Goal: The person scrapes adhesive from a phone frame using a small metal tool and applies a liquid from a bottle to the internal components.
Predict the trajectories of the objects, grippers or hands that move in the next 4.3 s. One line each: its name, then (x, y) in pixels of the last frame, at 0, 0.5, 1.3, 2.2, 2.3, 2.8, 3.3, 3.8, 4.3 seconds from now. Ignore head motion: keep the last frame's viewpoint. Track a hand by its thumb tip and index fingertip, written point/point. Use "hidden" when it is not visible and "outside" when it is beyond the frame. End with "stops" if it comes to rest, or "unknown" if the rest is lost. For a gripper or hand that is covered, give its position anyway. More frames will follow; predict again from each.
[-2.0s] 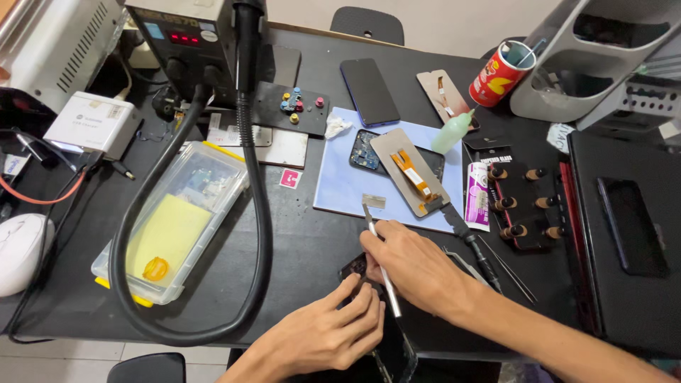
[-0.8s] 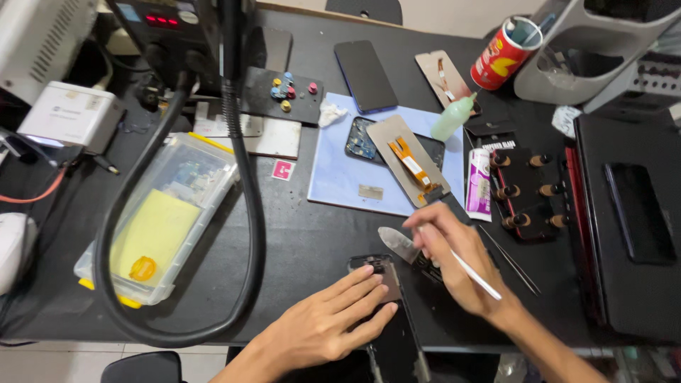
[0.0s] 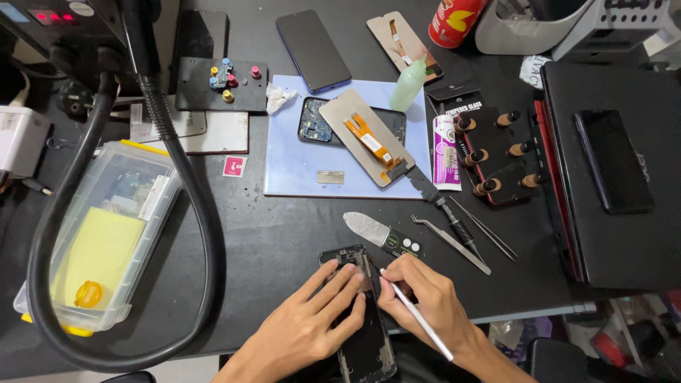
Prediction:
black phone frame with silver plate: (362, 317) (366, 319) (362, 318) (357, 318) (351, 319) (346, 319) (342, 315) (324, 312) (338, 314)
silver craft knife: (410, 306) (410, 308) (410, 307) (411, 300) (412, 296) (414, 304) (412, 298) (414, 292) (409, 297)
left hand: (342, 316)/(359, 294) (346, 320)/(362, 296) (345, 327)/(356, 305) (331, 316)/(356, 302) (336, 325)/(353, 301) (339, 319)/(346, 310) (331, 318)/(347, 303) (325, 321)/(336, 294) (330, 321)/(343, 309)

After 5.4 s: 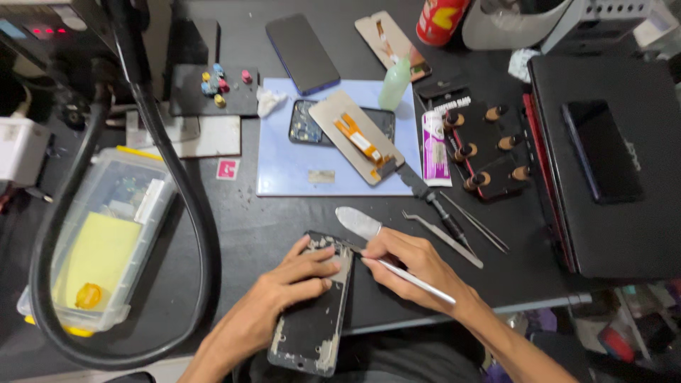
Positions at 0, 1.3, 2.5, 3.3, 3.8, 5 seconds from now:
silver craft knife: (403, 274) (367, 262) (375, 264) (378, 258) (380, 263) (370, 262)
left hand: (318, 312)/(325, 288) (320, 314)/(325, 305) stops
right hand: (370, 265)/(373, 257) (346, 256)/(344, 233) (353, 256)/(361, 244) (356, 258)/(365, 247) (355, 253)/(358, 241) (351, 252)/(356, 239)

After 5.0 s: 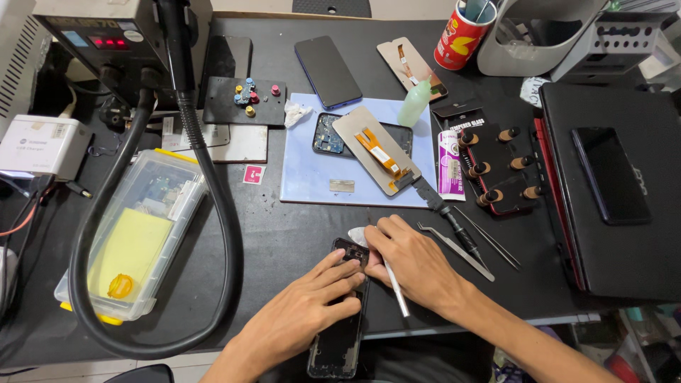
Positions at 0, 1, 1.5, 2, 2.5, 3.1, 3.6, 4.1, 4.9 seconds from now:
black phone frame with silver plate: (339, 310) (331, 305) (330, 303) (335, 290) (339, 294) (345, 302) (346, 305) (343, 300) (331, 283)
silver craft knife: (389, 270) (409, 288) (397, 315) (406, 325) (423, 315) (418, 322) (418, 324) (416, 321) (414, 303)
left hand: (333, 313)/(348, 305) (333, 313)/(343, 288) (295, 266)/(321, 241) (341, 306)/(352, 238) (364, 312)/(349, 242) (373, 313)/(352, 250) (372, 314)/(353, 255) (367, 312)/(352, 250) (351, 301)/(354, 238)
right hand: (371, 259)/(377, 247) (383, 276)/(379, 254) (370, 295)/(371, 280) (374, 308)/(378, 289) (401, 298)/(407, 285) (393, 302)/(401, 294) (393, 304)/(401, 295) (394, 302)/(400, 294) (393, 292)/(393, 278)

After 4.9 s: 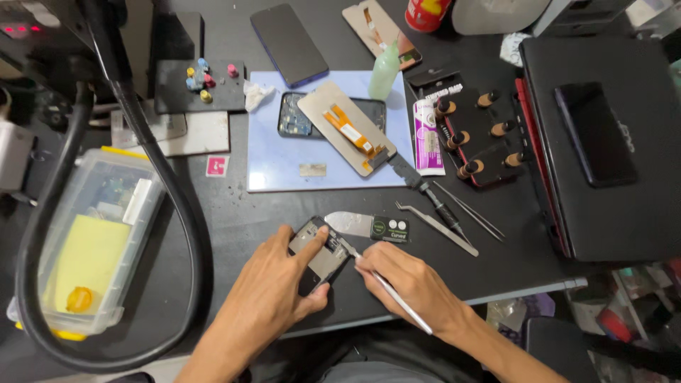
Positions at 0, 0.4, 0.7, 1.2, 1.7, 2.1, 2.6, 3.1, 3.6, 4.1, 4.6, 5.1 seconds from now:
left hand: (324, 291)/(322, 225) (326, 290)/(321, 225) (323, 292)/(320, 226) (320, 292)/(323, 224) (319, 293)/(321, 224) (319, 293)/(319, 227) (318, 294)/(318, 228) (318, 296)/(321, 227) (319, 295)/(319, 228) (325, 294)/(316, 231) (327, 297)/(318, 237) (327, 299)/(319, 238)
right hand: (366, 278)/(365, 264) (368, 281)/(375, 270) (367, 283)/(373, 275) (365, 279)/(370, 269) (363, 280)/(372, 271) (363, 278)/(370, 270) (361, 280)/(371, 271) (361, 281)/(372, 272) (362, 281)/(372, 270) (364, 282)/(371, 273) stops

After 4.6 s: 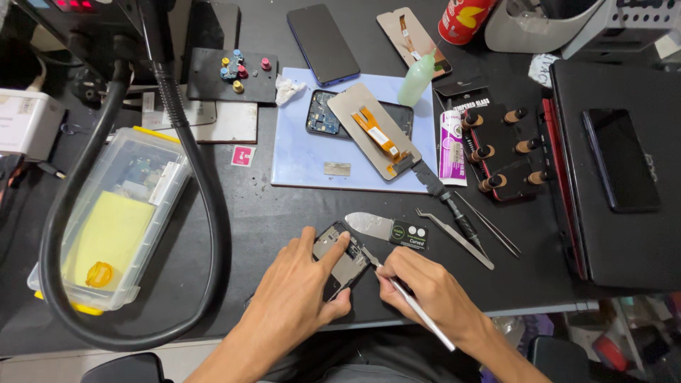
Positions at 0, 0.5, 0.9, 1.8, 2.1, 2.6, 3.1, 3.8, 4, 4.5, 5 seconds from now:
silver craft knife: (409, 299) (412, 302) (413, 300) (409, 296) (410, 297) (404, 292) (396, 285) (408, 293) (408, 287) (409, 310) (405, 310)
right hand: (382, 284)/(391, 274) (383, 288)/(392, 279) (383, 284)/(393, 276) (380, 281)/(390, 272) (380, 282)/(392, 273) (375, 274)/(382, 266) (368, 269)/(378, 260) (379, 279)/(389, 269) (380, 272)/(385, 262) (383, 289)/(388, 276) (382, 289)/(384, 276)

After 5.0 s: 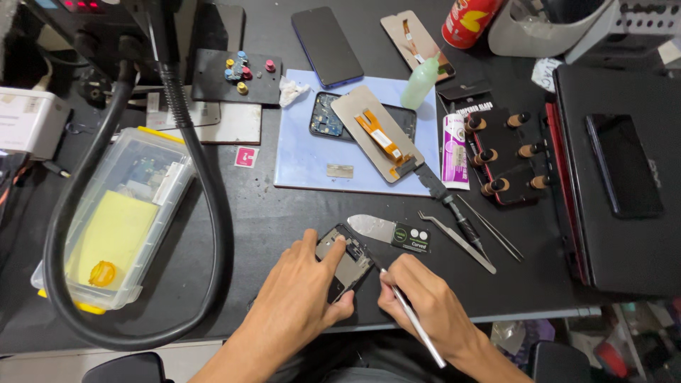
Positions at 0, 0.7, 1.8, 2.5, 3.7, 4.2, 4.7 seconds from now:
silver craft knife: (408, 311) (403, 299) (404, 295) (408, 293) (400, 289) stops
right hand: (384, 290)/(387, 277) (382, 282)/(385, 269) (382, 281)/(383, 266) (381, 276)/(384, 263) (375, 271)/(378, 258) (373, 270)/(377, 259) (372, 265)/(375, 253)

